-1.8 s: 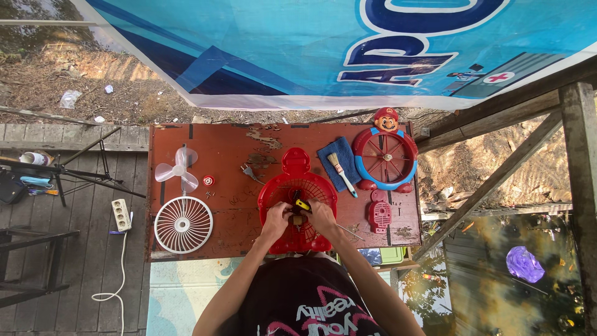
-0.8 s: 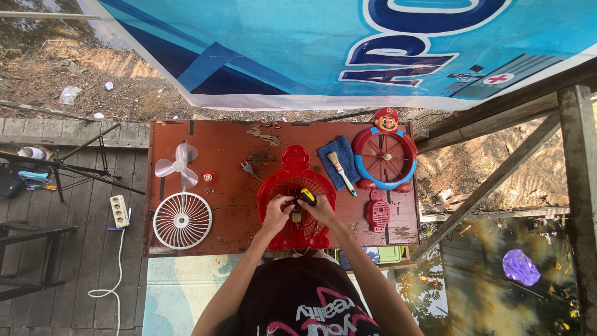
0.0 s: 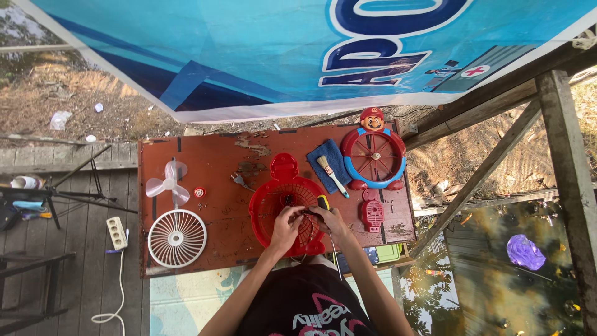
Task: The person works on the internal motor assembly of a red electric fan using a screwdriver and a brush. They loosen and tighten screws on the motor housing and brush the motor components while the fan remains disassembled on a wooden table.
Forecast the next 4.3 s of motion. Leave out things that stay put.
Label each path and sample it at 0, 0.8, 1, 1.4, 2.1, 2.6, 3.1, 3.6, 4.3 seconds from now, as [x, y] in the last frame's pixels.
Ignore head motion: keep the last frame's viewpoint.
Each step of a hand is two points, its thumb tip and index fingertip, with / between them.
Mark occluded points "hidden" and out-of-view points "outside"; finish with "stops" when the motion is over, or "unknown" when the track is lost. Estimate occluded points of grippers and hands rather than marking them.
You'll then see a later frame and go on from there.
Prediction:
yellow and black screwdriver: [325, 207] [325, 207] [323, 208] [306, 211] [298, 205] [364, 202] [354, 209] [329, 218] [359, 214]
dark metal motor bracket: [304, 212] [306, 212] [305, 213] [293, 211] hidden hidden hidden [347, 206] [347, 206]
left hand: [302, 218]/[304, 208] [306, 218]/[305, 208] [304, 218]/[304, 208] [290, 214]/[291, 207] [266, 219]/[275, 209] [271, 220]/[277, 213] [282, 224]/[281, 217] [308, 211]/[308, 207] [342, 207]/[344, 205]
right hand: [313, 207]/[314, 216] [312, 205]/[314, 219] [311, 207]/[313, 219] [298, 218]/[296, 214] [290, 210]/[289, 208] [350, 200]/[351, 199] [346, 207]/[354, 208] [317, 215]/[315, 212] [346, 213]/[346, 211]

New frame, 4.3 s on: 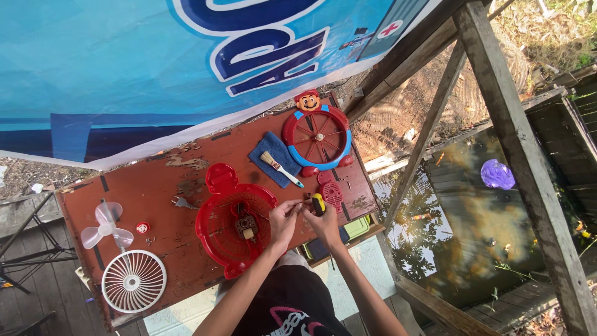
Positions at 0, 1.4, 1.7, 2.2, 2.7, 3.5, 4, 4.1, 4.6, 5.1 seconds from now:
yellow and black screwdriver: [319, 206] [355, 197] [354, 196] [351, 199] [353, 193] [281, 222] [271, 219] [271, 218] [269, 220] [269, 213]
left hand: [300, 205]/[302, 201] [285, 214]/[283, 209] [260, 224]/[259, 219] [251, 234]/[251, 228] [245, 240]/[245, 235] [258, 242]/[236, 219] [255, 242]/[244, 222] [256, 240]/[243, 223] [255, 243]/[241, 224] [244, 230]/[239, 218]
right hand: [305, 210]/[306, 206] [344, 197]/[345, 197] [345, 195]/[346, 195] [341, 198]/[343, 198] [345, 191]/[350, 192] [273, 226]/[275, 216] [267, 226]/[272, 230] [266, 225]/[272, 230] [261, 227]/[268, 229] [259, 218]/[264, 224]

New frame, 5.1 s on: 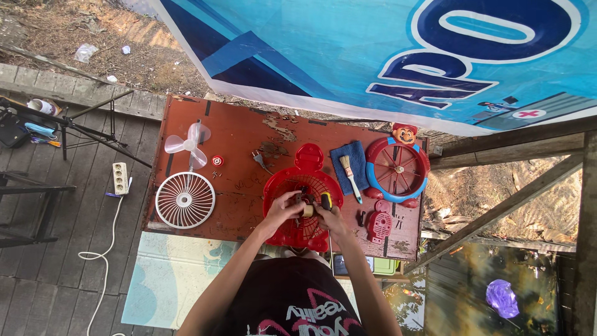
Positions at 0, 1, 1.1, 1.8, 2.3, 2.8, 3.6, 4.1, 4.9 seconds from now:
yellow and black screwdriver: [326, 204] [345, 206] [345, 206] [344, 207] [337, 204] [313, 207] [322, 210] [355, 228] [375, 245]
motor stator with coil: [306, 206] [325, 204] [325, 204] [325, 205] [318, 206] [301, 211] [303, 212] stops
dark metal motor bracket: hidden hidden hidden hidden [290, 217] [263, 220] [287, 215] [329, 222] [365, 240]
metal rotor with shaft: hidden [301, 206] [301, 205] [297, 212] [295, 216] [268, 218] [292, 213] [333, 221] [367, 239]
left hand: [303, 206]/[299, 193] [297, 214]/[297, 204] [297, 215]/[299, 201] [300, 213]/[301, 202] [291, 216]/[294, 212] [260, 214]/[273, 213] [297, 217]/[296, 218] [335, 230]/[338, 218] [356, 246]/[361, 229]
right hand: [315, 204]/[317, 212] [337, 207]/[331, 206] [337, 207]/[332, 206] [335, 208]/[334, 208] [326, 205]/[329, 212] [304, 208]/[316, 212] [311, 208]/[311, 210] [342, 225]/[338, 224] [356, 240]/[363, 231]

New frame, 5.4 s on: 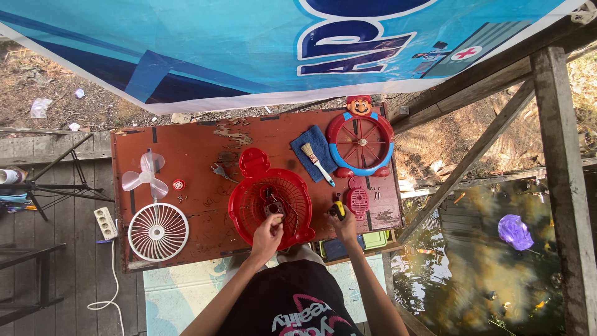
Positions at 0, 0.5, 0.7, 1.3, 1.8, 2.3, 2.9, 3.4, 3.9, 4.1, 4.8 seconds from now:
yellow and black screwdriver: [340, 212] [331, 206] [338, 207] [344, 208] [339, 206] [323, 204] [315, 206] [320, 209] [346, 200] [337, 201] [339, 202]
metal rotor with shaft: hidden hidden hidden hidden [320, 206] [301, 208] [294, 209] [298, 215] [338, 200] [337, 198] [334, 191]
left hand: [282, 226]/[282, 215] [275, 230]/[274, 220] [274, 230]/[273, 221] [276, 228]/[275, 219] [309, 223]/[307, 207] [293, 211]/[292, 212] [288, 206]/[287, 213] [303, 221]/[295, 214] [268, 218]/[262, 205] [275, 225]/[265, 200] [274, 226]/[264, 201]
right hand: [327, 215]/[333, 208] [316, 210]/[332, 197] [321, 211]/[336, 199] [332, 204]/[331, 207] [327, 203]/[324, 211] [308, 204]/[309, 212] [301, 206]/[302, 215] [306, 209]/[305, 215] [336, 197]/[340, 206] [329, 199]/[334, 203] [329, 202]/[338, 200]

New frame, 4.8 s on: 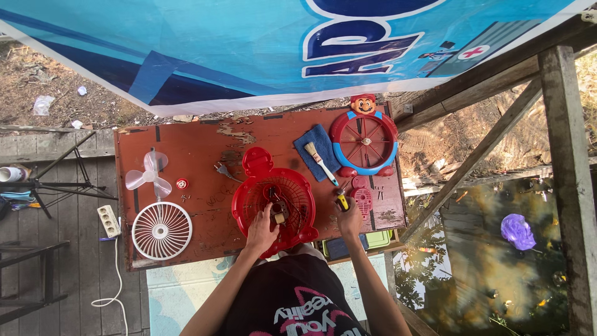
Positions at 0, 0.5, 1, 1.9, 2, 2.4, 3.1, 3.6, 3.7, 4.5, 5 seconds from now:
yellow and black screwdriver: [343, 203] [322, 212] [323, 204] [340, 198] [337, 199] [340, 202] [347, 198] [348, 194] [352, 192] [317, 172] [308, 152]
dark metal motor bracket: [336, 204] [336, 204] [336, 204] [328, 199] [327, 199] [324, 197] stops
blue cloth: [316, 153] [316, 153] [316, 153] [316, 153] [316, 153] [316, 153] [316, 153] [316, 153] [316, 153] [316, 153] [318, 137]
left hand: [278, 227]/[268, 202] [276, 227]/[267, 203] [276, 226]/[267, 202] [276, 226]/[267, 202] [276, 226]/[267, 202] [277, 226]/[267, 202] [278, 228]/[267, 199] [280, 223]/[271, 197] [280, 223]/[273, 197] [279, 225]/[268, 200] [273, 235]/[266, 222]
right hand: [334, 203]/[343, 201] [311, 217]/[320, 210] [314, 206]/[322, 206] [336, 199]/[342, 195] [332, 200]/[337, 194] [331, 204]/[341, 195] [343, 198]/[349, 195] [341, 193]/[348, 190] [345, 193]/[348, 193] [313, 176]/[318, 169] [303, 151]/[312, 144]

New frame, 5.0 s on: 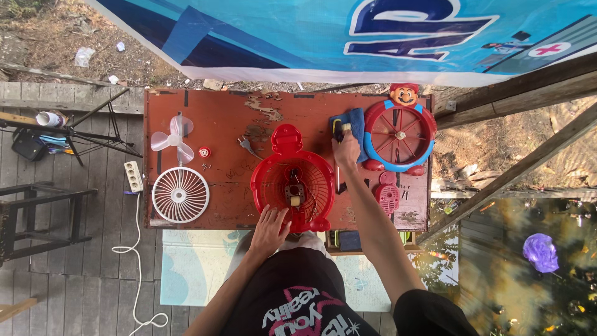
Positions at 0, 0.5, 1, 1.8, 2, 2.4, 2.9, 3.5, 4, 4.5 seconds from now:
white-handled paintbrush: [347, 132] [347, 132] [347, 132] [347, 132] [347, 132] [334, 149] [311, 166] [222, 212] [207, 226] [228, 223]
motor stator with coil: [295, 195] [295, 195] [295, 195] [295, 195] [295, 195] [295, 195] [291, 200] [288, 203] [290, 209] [294, 210]
metal rotor with shaft: [359, 190] [359, 190] [359, 190] [358, 185] [356, 186] [350, 189] [342, 194] stops
left hand: [289, 222]/[285, 207] [289, 220]/[288, 210] [293, 234]/[290, 214] [292, 236]/[292, 223] [292, 238]/[292, 225] [286, 221]/[281, 200] [290, 213]/[286, 189] [287, 217]/[282, 192] [287, 221]/[283, 195] [289, 224]/[285, 199]
right hand: [333, 140]/[344, 134] [332, 145]/[341, 138] [368, 204]/[367, 205] [362, 183]/[365, 179] [352, 164]/[356, 159] [348, 161]/[355, 158] [352, 177]/[353, 172] [311, 199]/[310, 195] [295, 206]/[293, 202] [300, 203]/[301, 200]

